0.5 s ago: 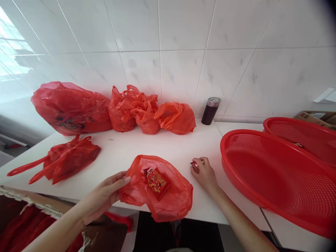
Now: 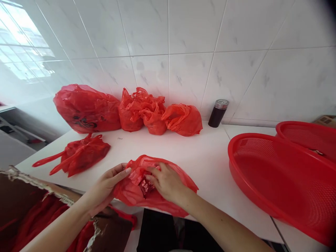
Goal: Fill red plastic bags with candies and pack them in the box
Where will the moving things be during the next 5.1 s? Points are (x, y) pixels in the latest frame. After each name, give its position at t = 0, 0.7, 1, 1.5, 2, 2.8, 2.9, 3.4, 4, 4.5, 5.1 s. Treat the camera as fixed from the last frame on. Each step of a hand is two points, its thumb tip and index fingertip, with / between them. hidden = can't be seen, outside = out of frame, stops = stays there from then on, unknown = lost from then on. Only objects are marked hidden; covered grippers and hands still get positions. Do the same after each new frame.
red plastic bag: (153, 185) (155, 182) (157, 167) hidden hidden hidden hidden hidden (199, 195) (182, 177) (184, 171)
left hand: (134, 170)/(133, 167) (131, 160)/(129, 167) (108, 136)/(102, 148) (146, 138)/(151, 133) (132, 138)/(135, 135) (199, 148)/(195, 145) (200, 139)/(193, 149) (186, 146)/(186, 156) (183, 157)/(193, 153) (154, 168)/(156, 180) (166, 160)/(166, 165)
right hand: (148, 176)/(146, 168) (184, 179)/(183, 172) (205, 145)/(197, 146) (191, 171)/(187, 156) (219, 135)/(216, 129) (184, 115)/(183, 112) (179, 120)/(175, 117) (190, 148)/(186, 146) (186, 155)/(185, 156) (200, 155)/(200, 160) (194, 151)/(194, 155)

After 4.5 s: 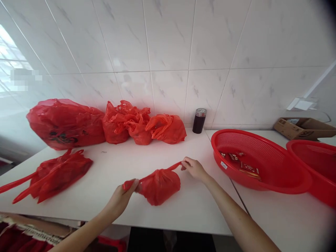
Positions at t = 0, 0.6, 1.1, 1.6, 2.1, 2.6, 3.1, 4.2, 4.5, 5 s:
red plastic bag: (160, 186) (166, 180) (167, 179) (163, 178) (136, 171) (69, 177) (86, 170) stops
red plastic bag: hidden hidden hidden hidden hidden (164, 126) (161, 126) (163, 156) (164, 165) (176, 178)
left hand: (137, 180)/(139, 193) (151, 171)/(152, 177) (147, 178)/(153, 176) (139, 170)/(142, 169) (137, 164)/(139, 164) (89, 162)/(86, 156) (162, 134)/(160, 133) (161, 152)/(154, 161) (171, 166)/(170, 173) (152, 175)/(150, 162)
right hand: (183, 162)/(183, 168) (179, 159)/(179, 163) (178, 163)/(179, 166) (184, 159)/(183, 162) (185, 159)/(186, 158) (182, 161)/(182, 159) (170, 125)/(171, 115) (183, 171)/(184, 164) (170, 176)/(173, 173) (208, 157)/(208, 158)

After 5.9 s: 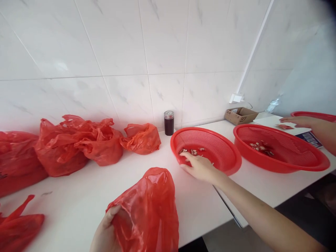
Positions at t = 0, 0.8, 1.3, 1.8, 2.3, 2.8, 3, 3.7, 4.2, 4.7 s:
red plastic bag: (150, 212) (159, 205) (159, 210) (156, 215) (141, 196) (129, 197) (133, 205) (130, 214) (125, 218) (121, 214)
red plastic basket: (206, 150) (206, 159) stops
bunch of red and gold candy packets: (209, 163) (195, 173) (197, 165) (161, 190) (146, 192) (142, 196) (122, 221) stops
dark red candy packet: (194, 152) (194, 152) (194, 152) (194, 152) (194, 152) (194, 152) (187, 153) (179, 155) (144, 179) (127, 219)
small red candy: hidden (203, 154) (203, 154) (203, 154) (203, 154) (203, 154) (198, 156) (176, 165) (149, 177) hidden
left hand: (127, 209)/(131, 204) (137, 202)/(142, 194) (140, 201)/(143, 199) (134, 198)/(139, 194) (103, 215)/(104, 210) (71, 215)/(76, 222) (93, 204)/(98, 216) (91, 227)/(93, 228) outside (47, 237)/(60, 220)
right hand: (186, 161)/(183, 153) (198, 182)/(189, 166) (195, 172)/(193, 161) (164, 189)/(161, 172) (142, 201)/(145, 180) (158, 203)/(147, 192) (173, 169)/(165, 161) (184, 161)/(179, 157) (152, 184)/(144, 179) (154, 187)/(145, 191)

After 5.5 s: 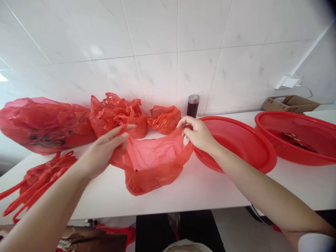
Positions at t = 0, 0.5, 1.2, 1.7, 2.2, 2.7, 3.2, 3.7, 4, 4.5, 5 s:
red plastic bag: (155, 162) (154, 170) (140, 146) (162, 154) (167, 152) (161, 155) (155, 159) (154, 156) (151, 154) (160, 172) (155, 167)
left hand: (134, 140)/(139, 135) (131, 112)/(139, 106) (102, 109)/(109, 117) (140, 153)/(137, 146) (145, 157)/(145, 158) (136, 164)/(134, 166) (143, 149)/(138, 137) (122, 120)/(128, 123) (128, 131)/(131, 118) (149, 125)/(144, 139) (146, 161)/(152, 160)
right hand: (186, 134)/(178, 130) (169, 143)/(164, 141) (173, 101)/(162, 97) (186, 115)/(177, 112) (194, 117)/(187, 115) (194, 112)/(189, 111) (182, 116)/(175, 115) (176, 130)/(171, 118) (182, 125)/(177, 124) (158, 130)/(150, 126) (158, 138)/(150, 137)

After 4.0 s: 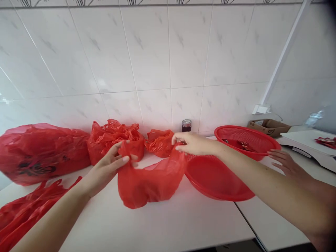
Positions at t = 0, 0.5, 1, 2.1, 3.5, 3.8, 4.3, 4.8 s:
red plastic bag: (150, 178) (159, 197) (156, 191) (166, 172) (166, 175) (166, 175) (153, 178) (71, 216)
left hand: (131, 157)/(133, 143) (149, 150)/(144, 163) (145, 185)/(151, 185) (160, 168)/(162, 165) (147, 171)/(150, 177) (145, 169)/(147, 170) (148, 168)/(146, 171) (71, 212)/(71, 203)
right hand: (178, 149)/(173, 148) (157, 155)/(150, 152) (157, 162)/(149, 161) (174, 165)/(174, 166) (183, 160)/(181, 162) (184, 158)/(181, 160) (176, 161)/(179, 163) (176, 164)/(178, 167)

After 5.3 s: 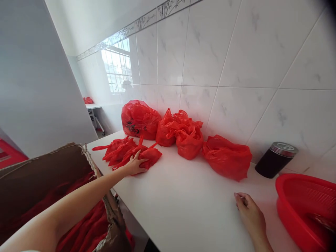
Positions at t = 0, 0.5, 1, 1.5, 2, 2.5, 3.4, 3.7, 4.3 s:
red plastic bag: hidden (224, 150) (225, 156) (236, 139) (254, 171) (267, 201) (223, 208) (229, 208) (242, 222)
left hand: (146, 170)/(148, 160) (196, 178)/(198, 165) (223, 186)/(224, 180) (226, 177)/(225, 169) unknown
right hand: (234, 194)/(236, 199) (226, 150)/(223, 145) (232, 162)/(232, 156) (258, 141)/(256, 145) (290, 188)/(281, 190) outside (234, 237)/(233, 237) outside/(242, 226) outside/(262, 249)

